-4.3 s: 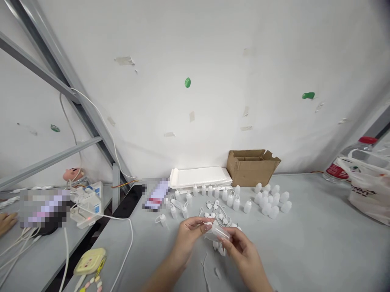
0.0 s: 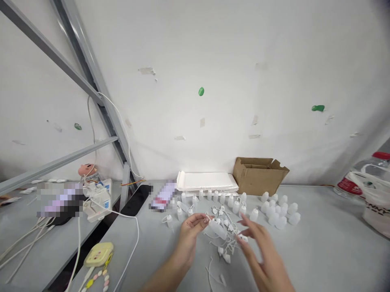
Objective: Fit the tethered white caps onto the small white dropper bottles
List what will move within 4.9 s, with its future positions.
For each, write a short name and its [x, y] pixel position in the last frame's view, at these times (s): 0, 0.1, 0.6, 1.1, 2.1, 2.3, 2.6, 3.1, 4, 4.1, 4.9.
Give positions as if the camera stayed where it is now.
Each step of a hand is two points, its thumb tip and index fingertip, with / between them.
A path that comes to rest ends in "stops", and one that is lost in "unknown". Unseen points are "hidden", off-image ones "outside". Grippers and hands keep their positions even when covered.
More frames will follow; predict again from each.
small white dropper bottle: [219, 230] [220, 231] [221, 239] [221, 243] [219, 238] [218, 239] stops
white tethered cap: [211, 221] [214, 223] [214, 229] [217, 234] [213, 231] stops
left hand: [210, 219]/[209, 218] [213, 221]/[211, 221] [216, 225]/[214, 225] [217, 230]/[216, 228] [201, 215]/[204, 206] [204, 216]/[206, 206] [206, 218]/[208, 208] [206, 218]/[208, 210] [212, 220]/[213, 214] [210, 219]/[213, 212] [210, 219]/[214, 217]
right hand: [243, 244]/[242, 226] [227, 239]/[227, 222] [225, 232]/[217, 245] [223, 240]/[219, 254] [221, 238]/[218, 247] [219, 240]/[217, 248] stops

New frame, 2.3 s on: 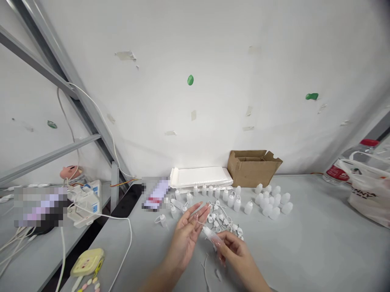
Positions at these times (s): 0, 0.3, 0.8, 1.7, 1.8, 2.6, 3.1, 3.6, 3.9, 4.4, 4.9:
small white dropper bottle: [213, 237] [212, 238] [212, 238] [213, 237] [214, 238] [212, 238] [213, 236] [213, 239] [213, 245] [199, 204] [197, 204]
white tethered cap: [206, 230] [205, 231] [206, 231] [207, 232] [208, 231] [206, 231] [208, 228] [208, 232] [211, 234] [199, 199] [197, 200]
left hand: [198, 215]/[200, 204] [200, 216]/[202, 206] [200, 216]/[202, 208] [206, 219]/[208, 211] [204, 217]/[207, 209] [205, 217]/[208, 214] [198, 211]/[207, 214] [209, 220]/[215, 225] [203, 214]/[213, 217] [216, 242]/[218, 251] [213, 237]/[217, 235]
right hand: [214, 238]/[212, 245] [213, 238]/[211, 246] [213, 238]/[211, 247] [213, 238]/[213, 248] [213, 238]/[212, 248] [213, 239]/[211, 248] [216, 235]/[213, 247] [214, 237]/[214, 250] [211, 242]/[210, 247] [198, 205]/[199, 204] [213, 207]/[213, 202]

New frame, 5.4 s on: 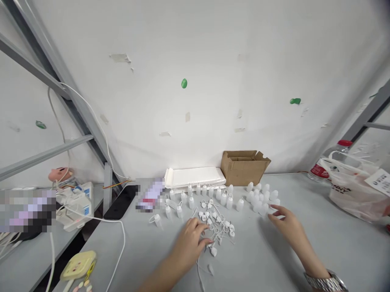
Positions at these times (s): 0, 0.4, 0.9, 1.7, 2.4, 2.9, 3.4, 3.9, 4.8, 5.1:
small white dropper bottle: [264, 209] [265, 209] [275, 206] [215, 224] [215, 225] [215, 230] [214, 231] [212, 231] [207, 228] [207, 230]
white tethered cap: hidden hidden [202, 229] [204, 223] [207, 223] [207, 227] [208, 225] [206, 224] [203, 221] [203, 224]
left hand: [208, 238]/[212, 229] [202, 234]/[208, 226] [198, 232]/[205, 234] [203, 222]/[206, 220] [208, 225]/[211, 218] [209, 223]/[209, 224] [210, 222]/[209, 223] [206, 220]/[208, 221] [202, 215]/[208, 217] [204, 217]/[209, 222]
right hand: [270, 213]/[269, 207] [262, 209]/[265, 208] [271, 209]/[276, 208] [216, 227]/[215, 227] [215, 229]/[212, 228] [214, 234]/[211, 231] [213, 237]/[211, 230] [210, 232]/[204, 233] [204, 233]/[200, 228] [210, 230]/[205, 241]

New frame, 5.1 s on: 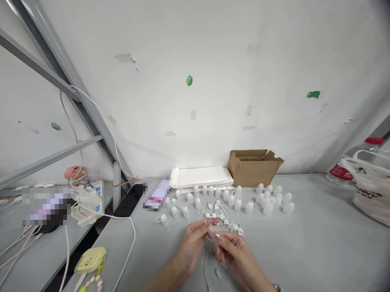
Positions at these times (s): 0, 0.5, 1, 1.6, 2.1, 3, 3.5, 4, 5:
small white dropper bottle: [214, 235] [213, 233] [214, 235] [215, 238] [212, 236] [215, 231] [215, 237] [214, 233] [231, 222]
left hand: [210, 221]/[216, 226] [209, 220]/[214, 219] [209, 220]/[216, 222] [210, 224]/[214, 227] [207, 219]/[211, 221] [203, 215]/[212, 219] [213, 223]/[216, 223] [205, 218]/[215, 219] [208, 225]/[216, 220]
right hand: [217, 234]/[212, 245] [213, 239]/[211, 234] [210, 237]/[209, 239] [214, 237]/[213, 247] [210, 241]/[211, 237] [218, 240]/[216, 234] [216, 244]/[214, 236] [217, 242]/[215, 236] [233, 230]/[232, 229]

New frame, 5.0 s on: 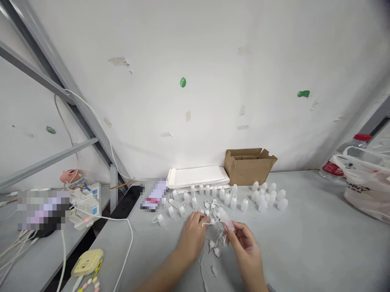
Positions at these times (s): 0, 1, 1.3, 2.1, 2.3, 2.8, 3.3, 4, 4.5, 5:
small white dropper bottle: [225, 219] [218, 230] [215, 231] [215, 239] [213, 232] [209, 231] [207, 232] [210, 243] [225, 215] [227, 215]
white tethered cap: [204, 221] [208, 224] [206, 225] [206, 231] [203, 225] [201, 224] [200, 225] [204, 232] [205, 224] [209, 222]
left hand: [205, 223]/[212, 219] [208, 223]/[207, 223] [204, 219]/[208, 220] [206, 222]/[210, 223] [203, 219]/[208, 219] [201, 217]/[205, 218] [199, 217]/[204, 220] [205, 221]/[208, 227] [193, 208]/[205, 214] [208, 223]/[207, 220]
right hand: [227, 227]/[227, 226] [223, 236]/[219, 228] [218, 235]/[216, 233] [218, 224]/[211, 250] [212, 235]/[212, 237] [209, 233]/[208, 234] [209, 235]/[210, 235] [212, 235]/[208, 250] [226, 221]/[227, 214] [226, 221]/[227, 215]

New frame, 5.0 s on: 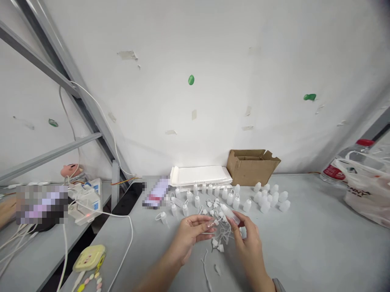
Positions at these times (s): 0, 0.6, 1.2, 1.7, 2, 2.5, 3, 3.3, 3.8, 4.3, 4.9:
small white dropper bottle: [231, 215] [225, 226] [224, 227] [226, 230] [225, 230] [213, 236] [176, 232] [171, 229] stops
white tethered cap: [213, 221] [215, 221] [215, 222] [216, 225] [215, 227] [204, 233] [178, 226] [171, 223] stops
left hand: [213, 222]/[211, 219] [207, 218]/[206, 213] [206, 218]/[207, 215] [206, 221]/[212, 221] [204, 223]/[213, 223] [212, 237]/[213, 230] [178, 230]/[177, 224] [172, 228]/[169, 221] [209, 228]/[214, 221] [216, 225]/[215, 219] [231, 247]/[226, 230]
right hand: [231, 221]/[231, 215] [229, 232]/[225, 223] [229, 232]/[225, 224] [230, 232]/[222, 226] [227, 231]/[221, 227] [217, 234]/[211, 242] [219, 234]/[211, 229] [222, 233]/[214, 228] [278, 208]/[276, 205] [282, 204]/[287, 204] [285, 206]/[290, 210]

